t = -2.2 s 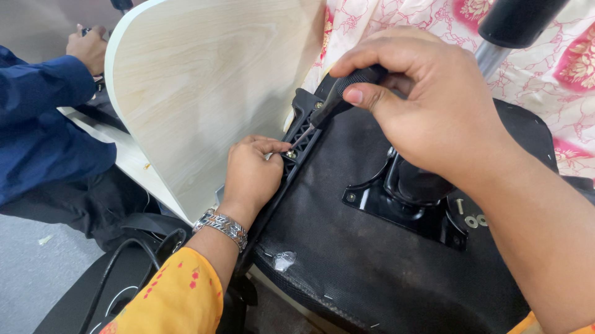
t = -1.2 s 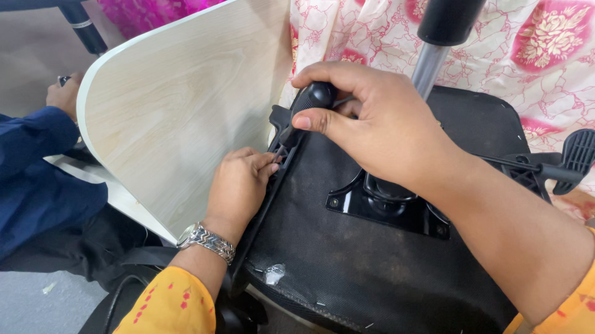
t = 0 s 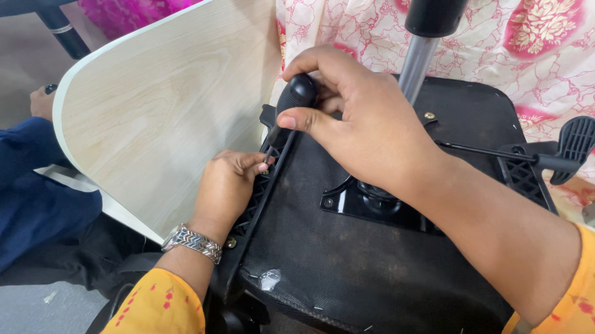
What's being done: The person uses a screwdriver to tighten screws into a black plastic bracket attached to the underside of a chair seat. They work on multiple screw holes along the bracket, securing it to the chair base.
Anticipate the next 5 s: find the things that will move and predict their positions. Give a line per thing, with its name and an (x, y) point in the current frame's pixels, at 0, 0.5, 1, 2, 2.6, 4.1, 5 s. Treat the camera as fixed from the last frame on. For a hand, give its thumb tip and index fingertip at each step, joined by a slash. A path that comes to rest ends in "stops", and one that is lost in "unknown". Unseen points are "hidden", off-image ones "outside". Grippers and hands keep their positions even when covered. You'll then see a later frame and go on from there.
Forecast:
right hand: (280, 121)/(287, 76) (284, 117)/(279, 77) (292, 118)/(265, 79) (291, 116)/(261, 90) (279, 128)/(267, 96) (305, 99)/(302, 60) (307, 98)/(302, 60)

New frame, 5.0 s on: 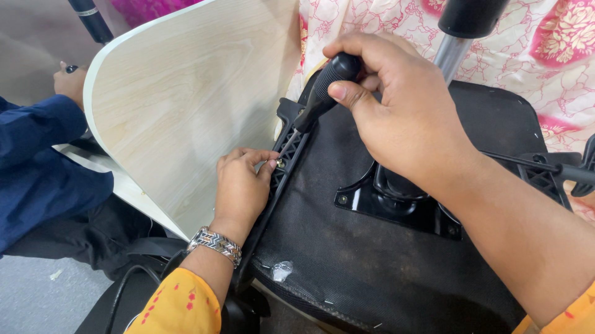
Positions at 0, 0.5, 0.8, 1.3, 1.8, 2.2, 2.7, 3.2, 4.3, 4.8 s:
black-handled screwdriver: (316, 102) (305, 103) (299, 108) (300, 104) (302, 100) (304, 106) (300, 108) (302, 104) (300, 107) (308, 103)
right hand: (333, 90)/(332, 51) (326, 90)/(297, 45) (293, 105)/(283, 61) (319, 96)/(289, 50) (317, 90)/(295, 38) (309, 98)/(303, 67) (304, 108)/(294, 67) (301, 105)/(300, 59) (309, 104)/(300, 66) (327, 99)/(307, 59)

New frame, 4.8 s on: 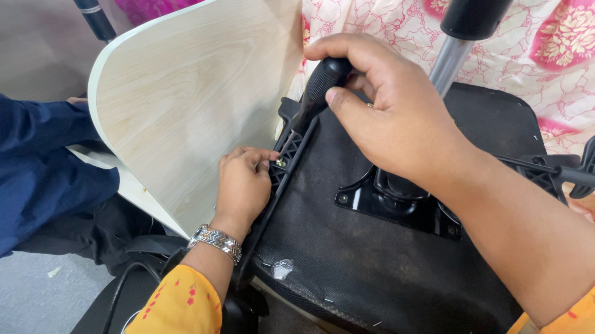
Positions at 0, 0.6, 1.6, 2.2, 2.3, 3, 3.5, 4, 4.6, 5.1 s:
right hand: (331, 99)/(311, 58) (334, 101)/(300, 53) (311, 106)/(299, 71) (306, 104)/(297, 65) (321, 95)/(308, 40) (322, 87)/(304, 32) (318, 95)/(305, 33) (311, 94)/(291, 56) (310, 94)/(300, 55) (311, 97)/(310, 63)

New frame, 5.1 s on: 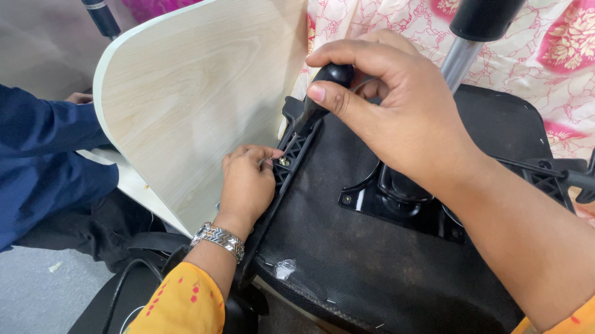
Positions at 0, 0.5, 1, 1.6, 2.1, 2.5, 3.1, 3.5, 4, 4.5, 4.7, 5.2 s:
black-handled screwdriver: (313, 106) (316, 106) (319, 105) (318, 104) (325, 100) (315, 106) (316, 106) (323, 100) (323, 101) (318, 103) (315, 103) (320, 102)
right hand: (318, 97)/(317, 63) (323, 96)/(320, 62) (328, 94)/(319, 53) (329, 98)/(309, 48) (335, 94)/(321, 43) (319, 100)/(311, 61) (313, 104)/(300, 62) (323, 93)/(315, 46) (322, 89)/(313, 46) (336, 97)/(322, 48) (318, 98)/(315, 56) (329, 95)/(318, 50)

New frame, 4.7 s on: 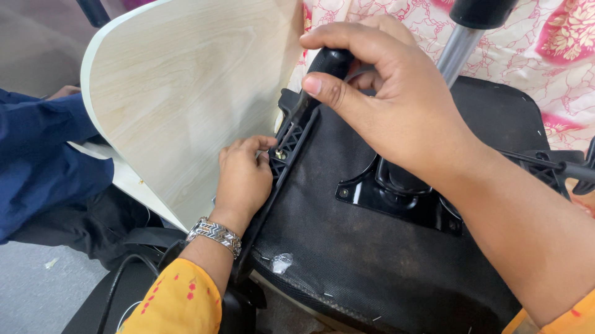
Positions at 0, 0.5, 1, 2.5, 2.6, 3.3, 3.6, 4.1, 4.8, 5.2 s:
right hand: (313, 88)/(311, 44) (325, 86)/(314, 38) (331, 95)/(315, 52) (330, 91)/(318, 31) (320, 84)/(312, 34) (329, 84)/(315, 38) (323, 92)/(315, 51) (318, 89)/(315, 46) (315, 88)/(310, 47) (327, 89)/(310, 44)

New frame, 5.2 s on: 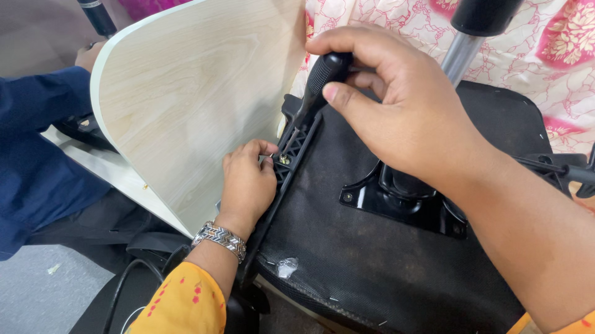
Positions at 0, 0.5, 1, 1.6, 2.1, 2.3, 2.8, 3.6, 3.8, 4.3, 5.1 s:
black-handled screwdriver: (313, 96) (319, 101) (324, 99) (321, 108) (367, 111) (373, 117) (382, 113) (414, 93) (407, 96) (389, 113) (379, 115)
brass-coloured screw: (284, 160) (285, 158) (285, 157) (286, 160) (286, 157) (296, 157) (322, 154) (366, 151) (378, 155) stops
left hand: (267, 161)/(275, 152) (268, 160)/(275, 156) (269, 158)/(279, 154) (268, 159)/(276, 152) (285, 160)/(279, 157) (286, 160)/(277, 150) (290, 155)/(272, 156) (360, 154)/(363, 145) (360, 158)/(367, 149) (301, 153)/(303, 149) (263, 165)/(274, 156)
right hand: (331, 94)/(314, 51) (331, 96)/(308, 50) (330, 97)/(336, 43) (336, 101)/(328, 68) (384, 89)/(396, 70) (375, 92)/(399, 79) (383, 102)/(411, 83) (424, 79)/(461, 66) (412, 87)/(450, 73) (404, 89)/(420, 74) (401, 82)/(403, 60)

